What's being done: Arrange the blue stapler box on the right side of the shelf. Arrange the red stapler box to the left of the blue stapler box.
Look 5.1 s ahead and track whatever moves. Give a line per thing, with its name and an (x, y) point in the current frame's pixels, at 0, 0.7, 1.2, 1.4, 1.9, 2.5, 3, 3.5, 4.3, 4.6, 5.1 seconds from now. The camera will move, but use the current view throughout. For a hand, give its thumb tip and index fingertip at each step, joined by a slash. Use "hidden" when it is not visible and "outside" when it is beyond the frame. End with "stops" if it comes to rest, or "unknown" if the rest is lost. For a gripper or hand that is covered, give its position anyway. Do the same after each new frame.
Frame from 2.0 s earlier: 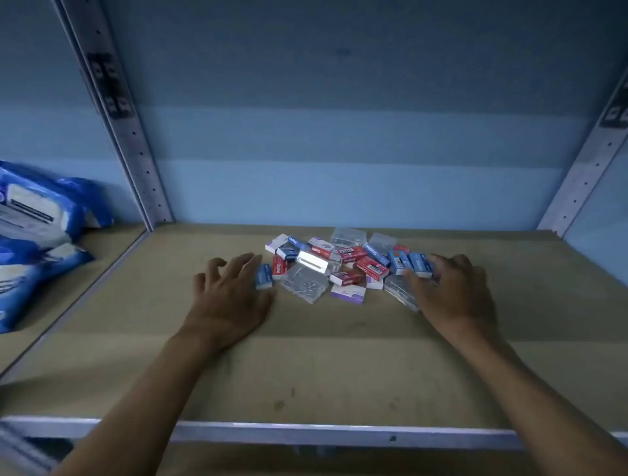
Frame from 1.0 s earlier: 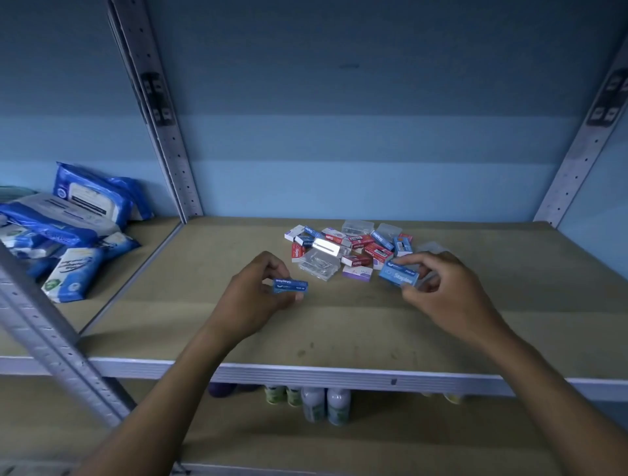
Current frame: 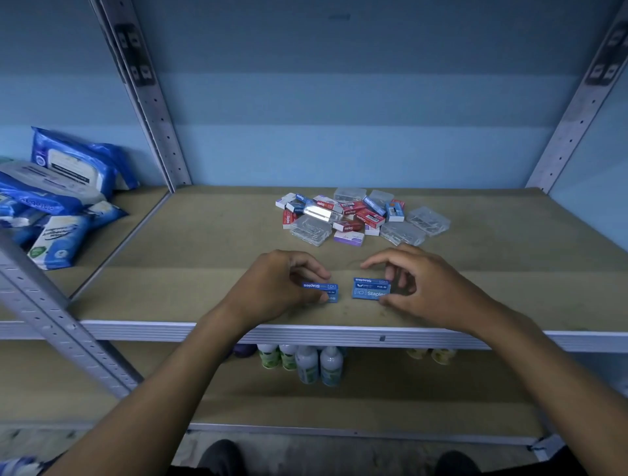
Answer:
blue staples box: (321, 292) (371, 294) (380, 287) (416, 277) (528, 289) (537, 302) (532, 302) stops
blue staples box: (371, 289) (417, 296) (417, 287) (462, 283) (576, 293) (576, 305) stops
left hand: (327, 300)/(327, 281) (367, 294)/(364, 280) (374, 285)/(375, 278) (412, 276)/(409, 269) (524, 287)/(523, 279) (531, 301)/(533, 292) (535, 287)/(521, 277) (356, 237)/(351, 229) (343, 243)/(342, 217) (341, 234)/(342, 217) (350, 241)/(341, 234)
right hand: (380, 299)/(363, 270) (423, 297)/(419, 286) (425, 283)/(418, 275) (470, 281)/(461, 271) (585, 292)/(580, 277) (588, 306)/(577, 290) (597, 285)/(585, 269) (415, 223)/(408, 214) (385, 236)/(382, 216) (369, 226)/(373, 211) (378, 229)/(379, 223)

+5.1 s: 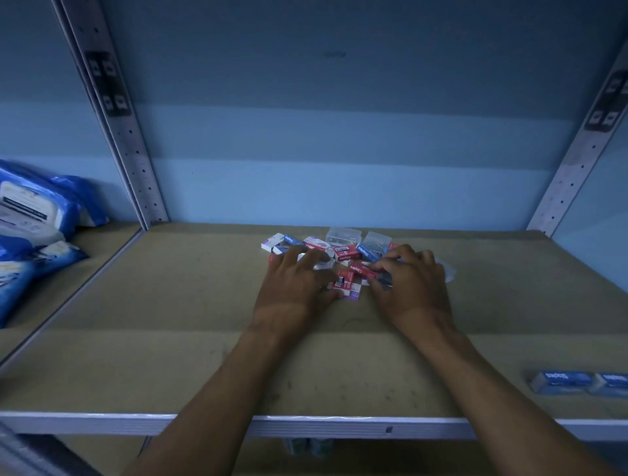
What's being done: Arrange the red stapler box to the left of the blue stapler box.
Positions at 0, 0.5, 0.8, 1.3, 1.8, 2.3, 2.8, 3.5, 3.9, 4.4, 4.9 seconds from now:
red staples box: (342, 281) (335, 295) (333, 318) (336, 328) (338, 328) (324, 342) (322, 344) (371, 356) (414, 370) (426, 373) (419, 373)
red staples box: (363, 271) (364, 285) (378, 314) (390, 333) (390, 333) (382, 339) (382, 340) (434, 348) (480, 364) (485, 376) (479, 373)
left hand: (342, 292)/(332, 283) (329, 283)/(318, 285) (330, 300)/(319, 308) (335, 313)/(334, 312) (330, 334)/(333, 319) (321, 335)/(337, 325) (319, 344)/(321, 323) (370, 347)/(373, 341) (413, 363)/(416, 357) (426, 369)/(427, 360) (362, 339)/(363, 311)
right hand: (372, 278)/(373, 270) (377, 281)/(371, 275) (392, 308)/(384, 303) (397, 329)/(395, 316) (396, 330)/(389, 318) (390, 336)/(381, 325) (388, 334)/(382, 324) (441, 337)/(433, 331) (488, 355)/(478, 348) (491, 371)/(484, 363) (451, 334)/(448, 306)

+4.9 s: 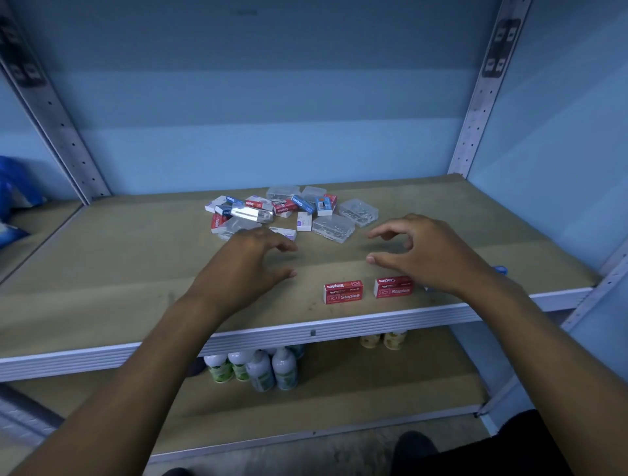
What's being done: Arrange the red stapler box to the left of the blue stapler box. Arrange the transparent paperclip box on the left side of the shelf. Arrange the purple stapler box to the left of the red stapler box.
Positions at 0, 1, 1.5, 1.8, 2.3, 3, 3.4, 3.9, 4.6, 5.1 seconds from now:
clear paperclip box: (235, 227) (239, 235) (245, 230) (245, 247) (246, 261) (207, 264) (132, 291) (91, 310) (98, 305) (98, 305)
clear paperclip box: (334, 228) (331, 226) (329, 225) (324, 243) (319, 252) (282, 253) (196, 279) (153, 301) (149, 293) (149, 293)
left hand: (293, 273)/(294, 250) (234, 250)/(240, 225) (237, 233)/(247, 226) (242, 231)/(248, 240) (249, 250)/(258, 228) (198, 257)/(214, 241) (124, 286)/(145, 264) (85, 305)/(109, 282) (152, 264)/(164, 239) (267, 259)/(269, 235)
right hand: (366, 257)/(367, 236) (330, 240)/(332, 226) (339, 223)/(336, 219) (338, 224)/(329, 230) (331, 237)/(325, 233) (298, 249)/(294, 235) (223, 275)/(216, 257) (183, 298)/(177, 278) (241, 249)/(228, 239) (314, 245)/(304, 228)

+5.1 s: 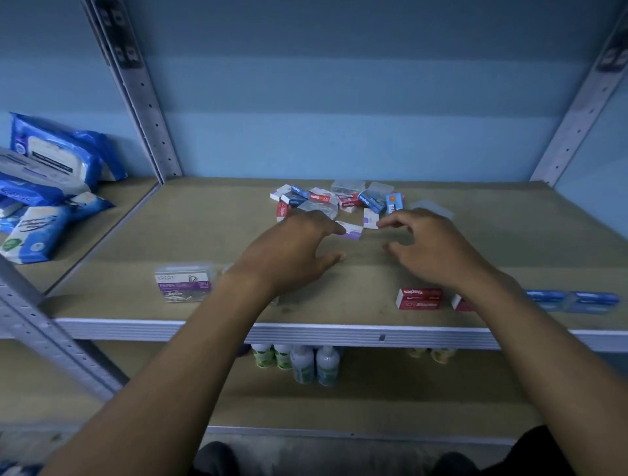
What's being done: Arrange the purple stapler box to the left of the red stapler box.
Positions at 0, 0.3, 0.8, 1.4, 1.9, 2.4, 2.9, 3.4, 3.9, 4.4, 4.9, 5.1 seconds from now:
purple and white staples box: (350, 231) (350, 231) (354, 241) (345, 259) (343, 262) (343, 265) (339, 265) (337, 263) (331, 277) (321, 294) stops
purple and white staples box: (371, 219) (371, 219) (377, 226) (392, 253) (391, 257) (393, 260) (392, 258) (383, 261) (374, 274) (368, 297) stops
left hand: (341, 254)/(342, 230) (353, 255)/(345, 224) (363, 261)/(355, 235) (342, 254)/(342, 239) (333, 260)/(332, 245) (335, 273)/(334, 252) (319, 265)/(360, 249) (351, 281)/(343, 257) (331, 281)/(324, 269) (320, 302)/(316, 285) (324, 304)/(315, 288) (341, 275)/(324, 263)
right hand: (388, 245)/(377, 226) (388, 244)/(374, 217) (396, 242)/(373, 219) (390, 255)/(401, 251) (396, 266)/(394, 248) (400, 267)/(388, 253) (380, 255)/(383, 250) (387, 263)/(372, 233) (381, 272)/(375, 266) (374, 296)/(369, 290) (367, 296)/(365, 289) (374, 266)/(371, 261)

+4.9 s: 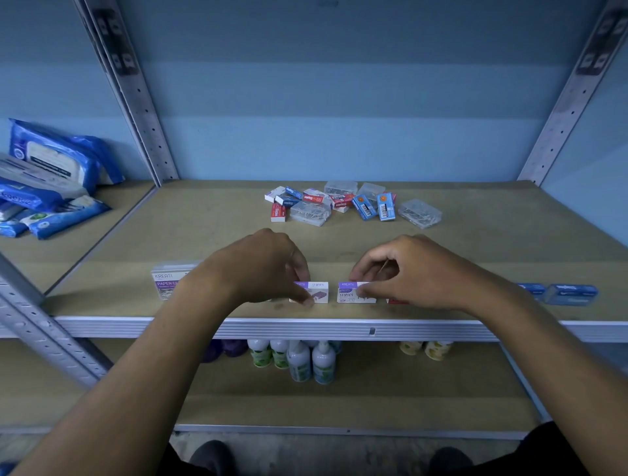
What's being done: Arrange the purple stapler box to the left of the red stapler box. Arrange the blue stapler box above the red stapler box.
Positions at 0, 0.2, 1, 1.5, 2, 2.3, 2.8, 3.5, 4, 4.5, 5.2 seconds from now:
blue staples box: (364, 206) (364, 206) (365, 207) (366, 216) (357, 225) (346, 237) (332, 255) (329, 258) (329, 258) (338, 258) (449, 259)
blue staples box: (386, 206) (386, 206) (387, 206) (387, 207) (384, 219) (380, 226) (378, 242) (380, 254) (378, 256) (388, 255) (500, 259)
left hand: (315, 299)/(307, 284) (331, 271)/(315, 260) (361, 231)/(365, 193) (364, 219)/(371, 202) (354, 220)/(360, 213) (341, 230)/(348, 228) (330, 243)/(333, 248) (326, 242)/(334, 242) (328, 246)/(333, 237) (336, 256)/(345, 247) (458, 257)/(463, 247)
right hand: (356, 291)/(354, 284) (363, 262)/(360, 257) (389, 220)/(388, 183) (391, 212)/(386, 191) (388, 223)/(382, 202) (374, 230)/(373, 222) (370, 252)/(368, 238) (394, 252)/(378, 237) (391, 245)/(372, 234) (393, 251)/(381, 244) (503, 259)/(489, 249)

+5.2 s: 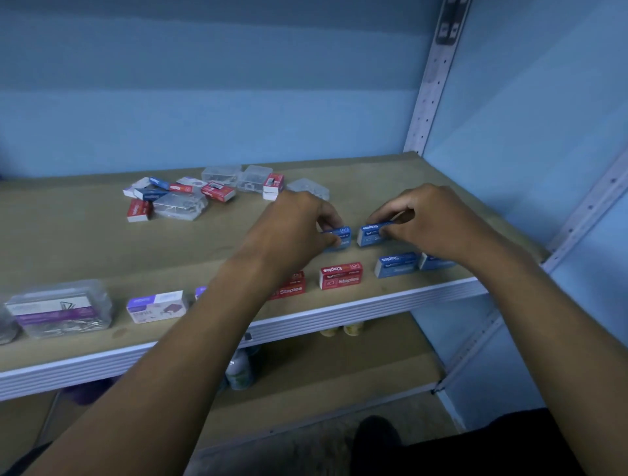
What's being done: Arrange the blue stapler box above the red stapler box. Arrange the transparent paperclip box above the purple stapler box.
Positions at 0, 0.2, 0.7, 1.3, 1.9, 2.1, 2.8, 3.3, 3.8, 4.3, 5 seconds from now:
blue staples box: (338, 238) (361, 241) (379, 243) (375, 250) stops
blue staples box: (374, 234) (400, 234) (420, 237) stops
clear paperclip box: (181, 204) (181, 204) (181, 204) (181, 204) (187, 208) (190, 209) (198, 213) (216, 236) (210, 236) (213, 238) (219, 237)
clear paperclip box: (308, 188) (308, 188) (308, 188) (308, 188) (308, 188) (309, 193) (309, 201) (305, 218) (302, 220) (297, 227) (292, 228)
left hand: (337, 237)/(341, 225) (363, 241)/(367, 229) (385, 243)/(387, 232) (363, 238)/(357, 223) (233, 231)/(231, 215) (227, 228)/(210, 195) (239, 231)/(214, 202) (206, 242)/(221, 222) (189, 246)/(200, 216) (195, 248)/(205, 217) (204, 223)/(210, 214)
right hand: (382, 232)/(368, 224) (408, 233)/(394, 223) (426, 236)/(413, 228) (405, 219)/(396, 210) (319, 210)/(307, 197) (308, 209)/(305, 178) (299, 217)/(303, 199) (306, 226)/(297, 211) (303, 209)/(288, 207) (301, 205)/(282, 210) (281, 217)/(285, 206)

